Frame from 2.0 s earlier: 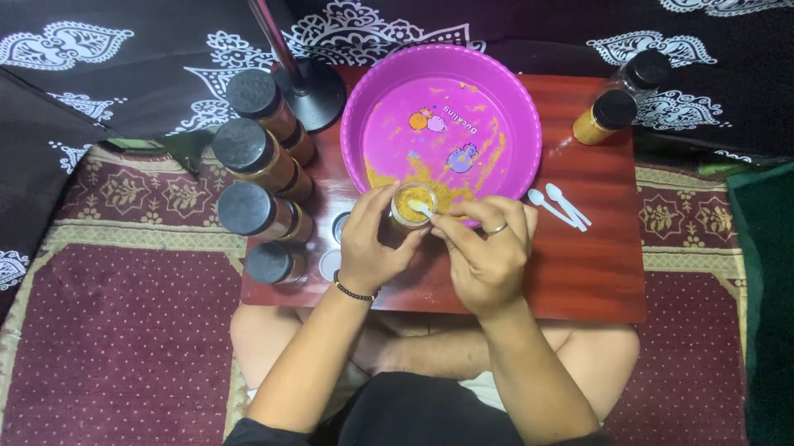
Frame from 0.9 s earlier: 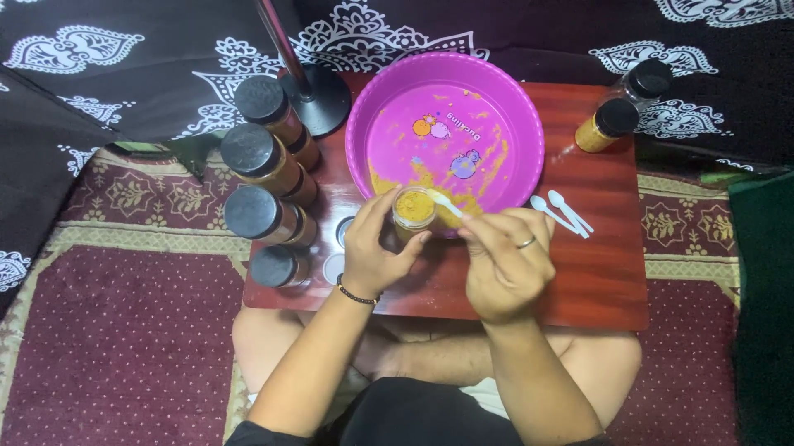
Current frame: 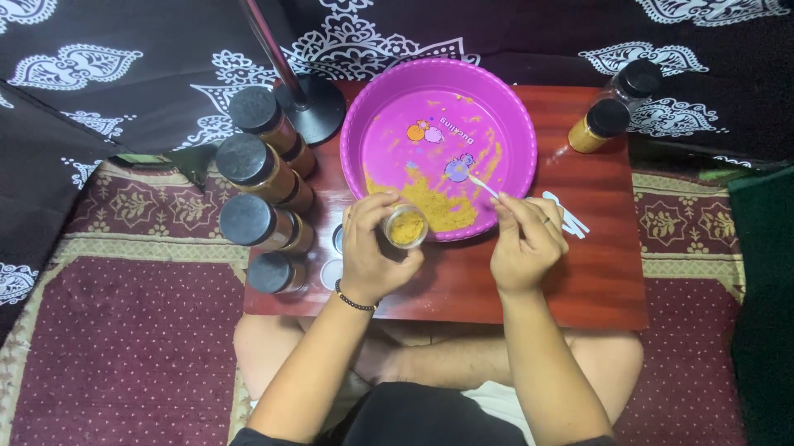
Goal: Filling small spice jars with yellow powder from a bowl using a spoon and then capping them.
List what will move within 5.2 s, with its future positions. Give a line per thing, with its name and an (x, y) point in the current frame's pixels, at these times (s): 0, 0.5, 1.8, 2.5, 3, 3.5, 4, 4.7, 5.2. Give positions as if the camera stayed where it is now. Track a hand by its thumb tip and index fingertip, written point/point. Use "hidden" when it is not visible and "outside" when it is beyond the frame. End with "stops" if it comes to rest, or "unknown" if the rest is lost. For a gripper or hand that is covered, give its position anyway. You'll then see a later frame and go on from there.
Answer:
small clear spice jar of yellow powder: (403, 232) (425, 253) (420, 291) (398, 224) (402, 222) (407, 221) (405, 223) (399, 218) (407, 224)
small white plastic spoon: (483, 186) (474, 190) (479, 192) (453, 205) (464, 196) (481, 181) (435, 202) (421, 200) (419, 216)
left hand: (413, 236)/(394, 211) (431, 266)/(422, 220) (432, 310)/(414, 265) (419, 239)/(384, 193) (423, 237)/(389, 192) (427, 236)/(396, 190) (424, 234)/(394, 190) (418, 229)/(389, 188) (425, 235)/(401, 194)
right hand: (494, 200)/(496, 194) (480, 200)/(481, 197) (493, 208)/(487, 194) (466, 209)/(458, 209) (481, 195)/(470, 193) (505, 187)/(490, 178) (462, 204)/(446, 204) (450, 195)/(428, 210) (440, 198)/(427, 220)

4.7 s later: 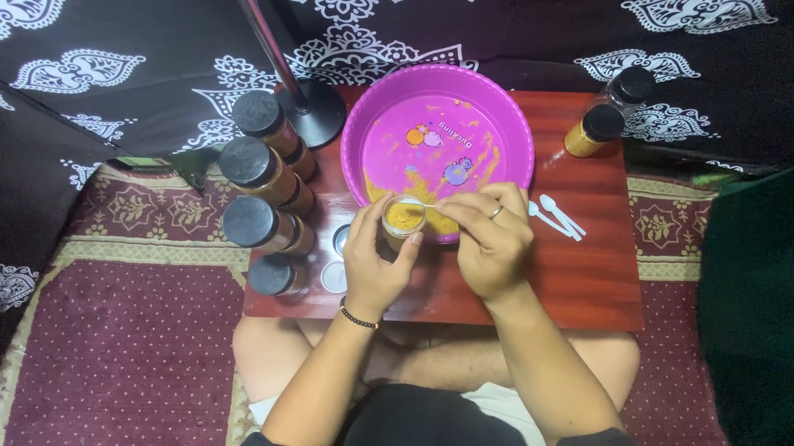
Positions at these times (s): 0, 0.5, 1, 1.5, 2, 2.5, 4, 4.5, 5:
small clear spice jar of yellow powder: (402, 222) (410, 227) (412, 228) (435, 289) (442, 299) (439, 298) (380, 227) stops
small white plastic spoon: (426, 204) (423, 220) (428, 214) (474, 181) (469, 186) (468, 186) (454, 175) (423, 192) (495, 150)
left hand: (421, 233)/(392, 192) (428, 239)/(404, 198) (429, 243)/(405, 200) (446, 315)/(433, 268) (448, 324)/(438, 282) (444, 321)/(439, 278) (398, 242)/(360, 198) stops
right hand: (454, 200)/(432, 214) (444, 202)/(431, 224) (458, 196)/(432, 217) (497, 177)/(481, 186) (486, 181)/(472, 192) (485, 198)/(476, 191) (466, 187)/(459, 183) (435, 185)/(431, 198) (496, 159)/(505, 165)

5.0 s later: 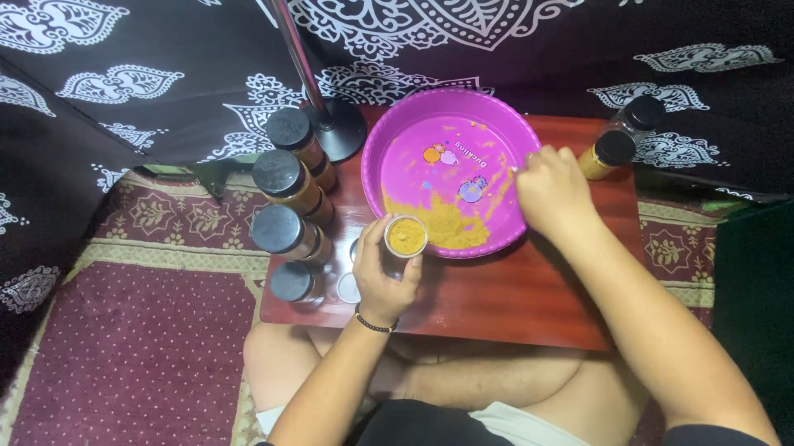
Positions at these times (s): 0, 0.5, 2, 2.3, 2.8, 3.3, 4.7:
small clear spice jar of yellow powder: (404, 240) (409, 241) (421, 244) (422, 245) (423, 243) (423, 242) (427, 253)
small white plastic spoon: (515, 170) (513, 180) (460, 203) (458, 207) (461, 202) (465, 192) (441, 237)
left hand: (420, 255)/(391, 215) (424, 256)/(397, 216) (441, 258)/(408, 218) (442, 257)/(410, 217) (441, 257)/(408, 217) (441, 256)/(411, 216) (441, 270)/(423, 223)
right hand: (516, 178)/(524, 185) (526, 189)/(524, 186) (489, 201)/(477, 202) (482, 207)/(471, 207) (480, 206)/(473, 202) (501, 197)/(484, 187) (472, 219)/(463, 233)

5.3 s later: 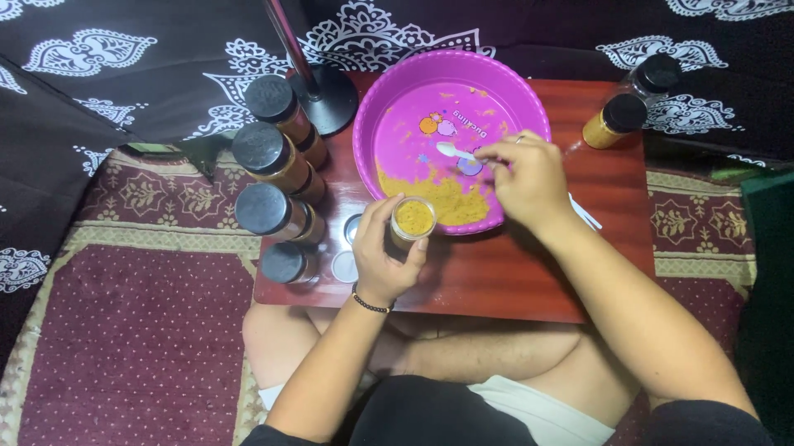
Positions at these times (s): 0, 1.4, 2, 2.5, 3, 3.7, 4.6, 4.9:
small clear spice jar of yellow powder: (412, 223) (414, 223) (415, 223) (416, 223) (416, 223) (419, 225) (460, 297) (452, 291)
small white plastic spoon: (460, 154) (457, 189) (458, 187) (458, 178) (454, 184) (463, 184) (473, 192) (451, 208)
left hand: (426, 238)/(403, 195) (428, 237)/(404, 194) (429, 237)/(405, 194) (430, 238)/(406, 195) (431, 237)/(407, 196) (434, 239)/(408, 198) (457, 315)/(458, 268) (453, 308)/(448, 265)
right hand: (493, 165)/(480, 164) (480, 189)/(465, 193) (480, 188)/(467, 192) (486, 182)/(472, 177) (498, 191)/(476, 184) (503, 183)/(483, 192) (499, 182)/(487, 194) (451, 199)/(451, 203)

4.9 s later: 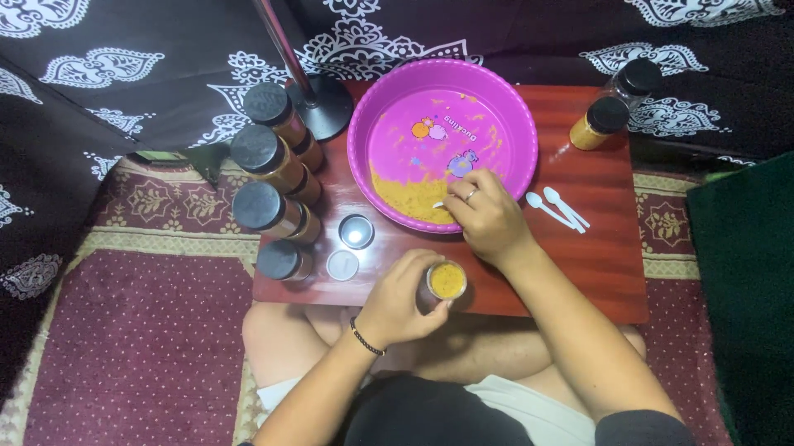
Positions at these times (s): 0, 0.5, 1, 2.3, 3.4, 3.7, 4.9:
round white plastic inner lid: (342, 265) (342, 265) (342, 265) (430, 287) (453, 279) stops
left hand: (447, 303)/(442, 260) (445, 301)/(440, 254) (386, 288)/(389, 273) (436, 303)/(430, 292) (457, 296)/(451, 269) stops
right hand: (443, 197)/(444, 201) (475, 197)/(452, 194) (534, 220)/(527, 203) (462, 297)/(466, 268) (458, 290)/(462, 262) (457, 291)/(461, 263) (452, 293)/(453, 269)

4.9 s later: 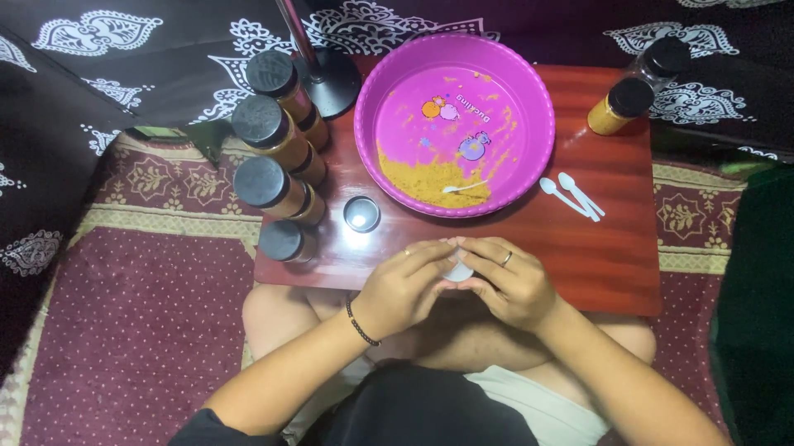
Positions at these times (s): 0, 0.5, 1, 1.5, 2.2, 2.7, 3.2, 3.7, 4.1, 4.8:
small clear spice jar of yellow powder: (455, 269) (455, 269) (455, 269) (455, 269) (455, 269) (455, 269) (455, 269) (445, 267) (436, 281) (436, 283)
black screw cap: (361, 214) (361, 214) (361, 214) (363, 215) (439, 248) (456, 258) (454, 259) (454, 262) (458, 268) (462, 280)
left hand: (457, 276)/(456, 258) (453, 272)/(448, 235) (450, 271)/(446, 234) (382, 238)/(377, 221) (439, 267)/(436, 228) (449, 276)/(451, 256) (449, 277)/(448, 257) (445, 292)/(438, 228) (447, 304)/(432, 249) (449, 308)/(435, 236)
right hand: (454, 277)/(456, 252) (459, 275)/(456, 231) (450, 273)/(455, 232) (482, 266)/(491, 225) (437, 297)/(455, 241) (451, 278)/(454, 253) (453, 279)/(453, 256) (434, 282)/(452, 258) (450, 288)/(456, 269) (460, 305)/(444, 259)

